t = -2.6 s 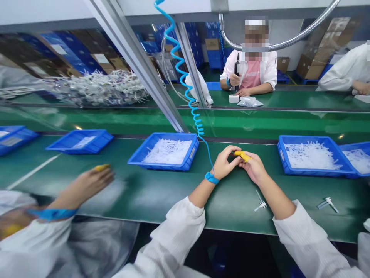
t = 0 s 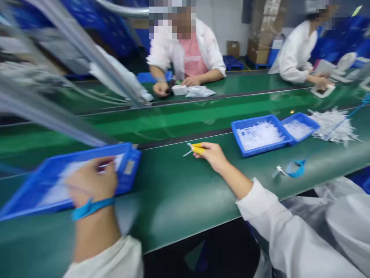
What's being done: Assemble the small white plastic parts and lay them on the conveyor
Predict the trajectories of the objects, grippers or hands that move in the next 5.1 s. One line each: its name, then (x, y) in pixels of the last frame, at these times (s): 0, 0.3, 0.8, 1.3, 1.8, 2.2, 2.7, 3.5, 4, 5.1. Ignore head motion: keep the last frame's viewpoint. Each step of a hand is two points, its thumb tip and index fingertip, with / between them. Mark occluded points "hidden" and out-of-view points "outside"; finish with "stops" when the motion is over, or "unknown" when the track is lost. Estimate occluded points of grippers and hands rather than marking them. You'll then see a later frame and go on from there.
white plastic pronged assembly: (190, 149) (186, 153) (185, 155) (183, 157) (183, 157) (183, 156) (183, 158) (182, 158) (182, 161) (183, 166)
right hand: (190, 150)/(191, 148) (188, 153)/(190, 150) (187, 155)/(190, 152) (183, 157)/(187, 154) (183, 158)/(188, 155) (182, 158)/(188, 156) (181, 159)/(187, 157) (182, 160)/(187, 158) (184, 159)/(187, 158) (181, 164)/(183, 164)

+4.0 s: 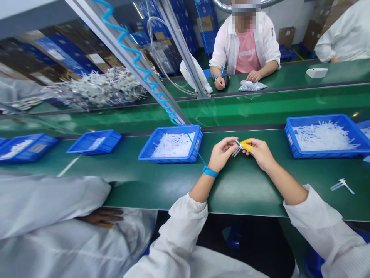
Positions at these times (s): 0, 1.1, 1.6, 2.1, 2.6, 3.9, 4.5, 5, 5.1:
white plastic pronged assembly: (239, 147) (240, 151) (237, 146) (243, 148) stops
left hand: (238, 146)/(237, 140) (239, 150)/(239, 149) (240, 146)/(238, 144) (245, 150)/(243, 148) (247, 150)/(245, 147) (246, 151)/(246, 148) stops
right hand: (241, 146)/(241, 145) (239, 149)/(239, 150) (239, 146)/(238, 143) (310, 135)/(306, 134) (314, 142)/(309, 141) (247, 152)/(247, 151) (247, 154)/(250, 154) (247, 153)/(247, 153) (247, 152)/(248, 150)

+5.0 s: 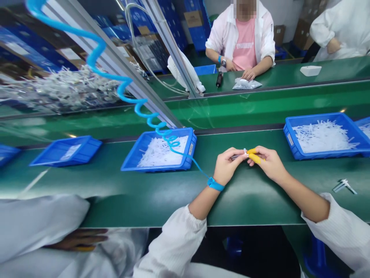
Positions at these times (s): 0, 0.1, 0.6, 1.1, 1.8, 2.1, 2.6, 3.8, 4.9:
white plastic pronged assembly: (344, 184) (344, 184) (344, 184) (344, 184) (344, 184) (344, 184) (344, 184) (344, 184) (268, 182)
left hand: (248, 156)/(247, 155) (247, 155)/(246, 154) (248, 157)/(248, 157) (247, 156)/(246, 154) (246, 154)/(245, 149) (247, 157)/(246, 153) (247, 157)/(246, 154) (244, 155)/(241, 145) (268, 195)/(273, 189)
right hand: (248, 158)/(247, 157) (248, 157)/(247, 154) (248, 158)/(248, 158) (249, 157)/(248, 155) (250, 155)/(248, 156) (249, 155)/(249, 159) (247, 158)/(247, 159) outside (299, 147)/(294, 141)

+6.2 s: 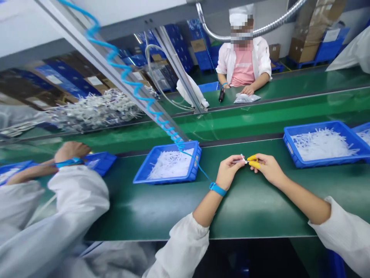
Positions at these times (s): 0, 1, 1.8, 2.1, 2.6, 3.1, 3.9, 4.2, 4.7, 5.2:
white plastic pronged assembly: (245, 161) (247, 163) (245, 161) (247, 163) (246, 162) (245, 162) (247, 167) (253, 165) outside hidden
left hand: (246, 162)/(244, 158) (249, 166)/(247, 163) (248, 164)/(245, 161) (249, 166)/(247, 163) (248, 164)/(246, 162) (248, 165)/(246, 157) (249, 165)/(249, 164) (247, 162)/(245, 155) (246, 163)/(244, 154) (242, 162)/(242, 155)
right hand: (249, 164)/(248, 163) (248, 165)/(249, 166) (249, 165)/(248, 163) (249, 166)/(249, 165) (249, 165)/(248, 165) (252, 161)/(251, 165) (248, 165)/(248, 168) (264, 169)/(262, 168) outside (356, 203)/(355, 189)

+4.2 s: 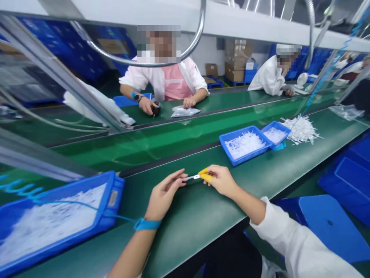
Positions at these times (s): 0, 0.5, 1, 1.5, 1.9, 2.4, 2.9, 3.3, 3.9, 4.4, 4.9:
white plastic pronged assembly: (194, 178) (305, 150) hidden hidden hidden hidden hidden hidden hidden hidden hidden
left hand: (182, 178)/(184, 171) (182, 179)/(182, 171) (178, 179)/(179, 172) (170, 160)/(179, 152) (174, 161)/(180, 153) (174, 163)/(181, 154) (167, 166)/(169, 159) (173, 164)/(180, 161) outside (143, 169)/(159, 161) (164, 165)/(179, 156)
right hand: (201, 179)/(200, 178) (307, 154)/(307, 153) (264, 179)/(264, 170) (175, 164)/(177, 153) (178, 163)/(178, 153) (180, 162)/(180, 153) (181, 163)/(178, 155) (180, 162)/(178, 155) (175, 164)/(177, 154) (171, 166)/(174, 155) (174, 165)/(175, 155)

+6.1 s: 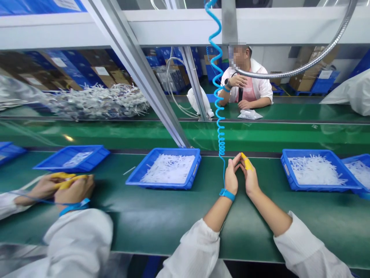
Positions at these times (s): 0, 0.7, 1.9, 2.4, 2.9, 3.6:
thin white plastic stick: hidden hidden hidden hidden (221, 165) (244, 176)
left hand: (230, 159)/(241, 154) (229, 159)/(242, 155) (217, 155)/(219, 146) (190, 165)/(193, 162) (214, 163)/(216, 160) (245, 182)/(246, 176)
right hand: (244, 162)/(241, 155) (240, 165)/(240, 155) (294, 166)/(290, 165) (294, 165)/(290, 163) (266, 180)/(265, 163) (251, 183)/(249, 177)

